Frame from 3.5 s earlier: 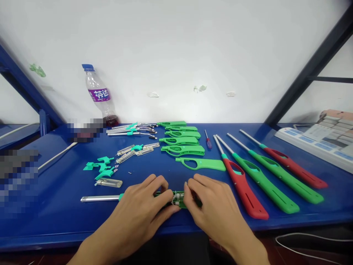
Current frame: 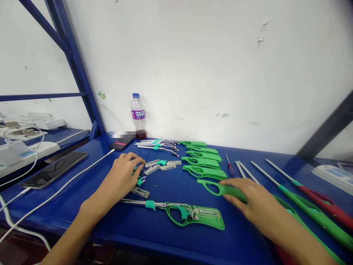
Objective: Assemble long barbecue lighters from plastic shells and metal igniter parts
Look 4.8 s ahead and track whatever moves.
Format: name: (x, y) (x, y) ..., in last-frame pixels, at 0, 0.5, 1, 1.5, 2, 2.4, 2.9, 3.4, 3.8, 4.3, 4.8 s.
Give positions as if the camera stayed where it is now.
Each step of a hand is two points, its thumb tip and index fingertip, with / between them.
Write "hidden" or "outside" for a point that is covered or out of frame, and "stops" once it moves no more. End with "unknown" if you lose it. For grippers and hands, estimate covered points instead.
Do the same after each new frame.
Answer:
green plastic cover shell: (223, 190) (224, 190) (219, 197) (218, 200) (214, 197) (215, 188) (187, 213) (188, 214) (189, 213) (192, 214) (193, 215)
left hand: (144, 165)/(147, 165) (147, 160)/(150, 154) (141, 157)/(147, 148) (142, 160)/(149, 155) (145, 162)/(153, 160) (146, 163)/(153, 162) (145, 163)/(152, 169) (146, 167)/(150, 175) (152, 172)/(156, 182) (162, 203)/(170, 205) (164, 205)/(170, 206)
right hand: (226, 192)/(219, 185) (224, 191)/(222, 189) (221, 199)/(220, 194) (221, 206)/(215, 194) (212, 199)/(211, 195) (210, 195)/(206, 178) (183, 225)/(181, 213) (186, 229)/(179, 207) (192, 223)/(185, 210) (202, 227)/(193, 205) (209, 224)/(201, 212)

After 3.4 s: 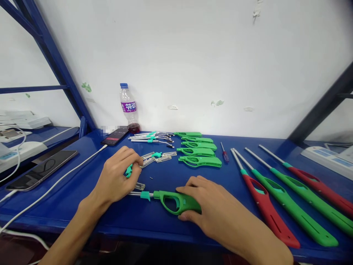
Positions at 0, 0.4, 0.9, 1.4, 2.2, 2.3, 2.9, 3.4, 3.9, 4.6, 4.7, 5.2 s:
green plastic cover shell: (183, 202) (185, 201) (187, 202) (188, 203) (189, 202) (189, 202) (188, 202) (189, 202) (188, 203) (186, 203) (186, 203) (193, 188)
left hand: (138, 160)/(143, 168) (145, 165)/(149, 175) (157, 194)/(165, 195) (159, 196)/(165, 197) (160, 195)/(166, 196) (161, 194)/(167, 196) (162, 195)/(166, 197) (160, 193)/(165, 201) (162, 191)/(160, 205) (157, 195)/(163, 199) (157, 196)/(162, 200) (158, 198)/(166, 178)
right hand: (182, 217)/(174, 197) (188, 211)/(181, 199) (197, 213)/(188, 193) (204, 210)/(196, 199) (206, 208)/(197, 198) (205, 210)/(197, 200) (205, 209)/(197, 199) (205, 210)/(197, 200) (204, 206)/(197, 196) (184, 212)/(178, 202) (183, 214)/(178, 203) (192, 194)/(183, 183)

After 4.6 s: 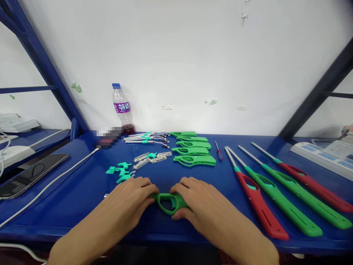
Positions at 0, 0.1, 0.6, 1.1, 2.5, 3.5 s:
green plastic cover shell: (181, 203) (181, 203) (187, 187) (183, 179) (179, 190) (181, 193)
left hand: (151, 197)/(158, 201) (151, 197)/(157, 201) (153, 199)/(161, 179) (162, 200)/(174, 198) (165, 196)/(170, 204) (163, 194)/(169, 199)
right hand: (178, 212)/(172, 203) (178, 214)/(173, 204) (186, 194)/(177, 183) (177, 183)/(174, 185) (178, 206)/(183, 204) (179, 206)/(176, 201)

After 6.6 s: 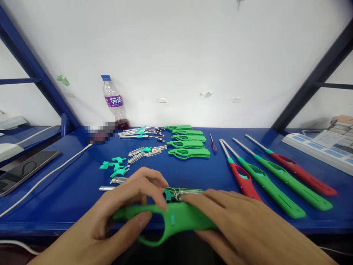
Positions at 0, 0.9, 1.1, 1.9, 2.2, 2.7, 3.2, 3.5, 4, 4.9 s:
green lighter body with metal nozzle: (175, 195) (173, 197) (172, 198) (172, 198) (173, 198) (173, 199) (177, 181) (175, 185) (182, 188) (176, 191)
green plastic cover shell: (176, 219) (179, 195) (179, 195) (179, 197) (178, 196) (178, 198) (183, 181) (180, 184) (188, 187) (182, 189)
right hand: (203, 222)/(184, 209) (193, 202)/(185, 192) (190, 201)/(184, 193) (190, 203)/(184, 195) (186, 202)/(187, 198) (180, 210)/(178, 199) (182, 189)/(183, 193) (183, 192)/(182, 196) (183, 189)/(191, 203) (171, 190)/(181, 209)

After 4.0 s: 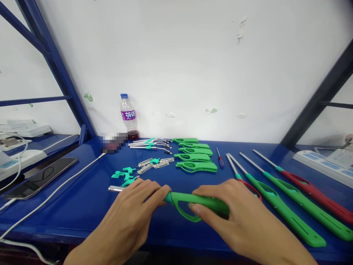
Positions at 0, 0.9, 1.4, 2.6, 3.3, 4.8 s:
green lighter body with metal nozzle: (192, 202) (186, 204) (183, 193) (205, 158) (209, 160) (168, 179)
green plastic cover shell: (197, 200) (190, 202) (187, 193) (209, 162) (213, 164) (174, 181)
left hand: (152, 198)/(171, 191) (150, 199)/(168, 194) (149, 186)/(168, 180) (151, 184)/(162, 193) (153, 184)/(162, 195) (155, 177)/(158, 186)
right hand: (193, 202)/(200, 218) (183, 202)/(190, 223) (179, 202)/(174, 193) (200, 175)/(205, 161) (201, 174)/(209, 168) (177, 188)/(171, 170)

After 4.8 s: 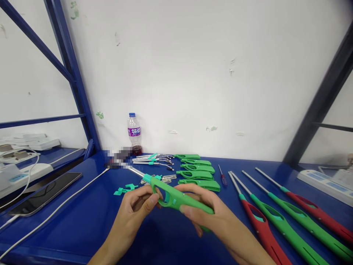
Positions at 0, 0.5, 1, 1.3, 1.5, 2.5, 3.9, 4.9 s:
green lighter body with metal nozzle: (174, 198) (164, 202) (166, 199) (204, 198) (229, 209) (209, 217) stops
green plastic cover shell: (179, 200) (169, 203) (172, 202) (209, 199) (236, 211) (214, 220) stops
small red-handled screwdriver: (223, 177) (223, 177) (223, 177) (223, 177) (223, 177) (223, 177) (232, 193) (232, 199)
left hand: (160, 195)/(163, 205) (159, 189)/(155, 199) (156, 191)/(157, 195) (153, 200)/(156, 204) (153, 200)/(156, 205) (170, 203)/(176, 204) (180, 216)/(188, 220) (196, 224)/(204, 221)
right hand: (182, 208)/(176, 189) (170, 213)/(154, 195) (168, 219)/(166, 191) (208, 207)/(203, 192) (234, 219)/(225, 202) (229, 191)/(220, 180) (240, 198)/(245, 209) (228, 173)/(224, 184)

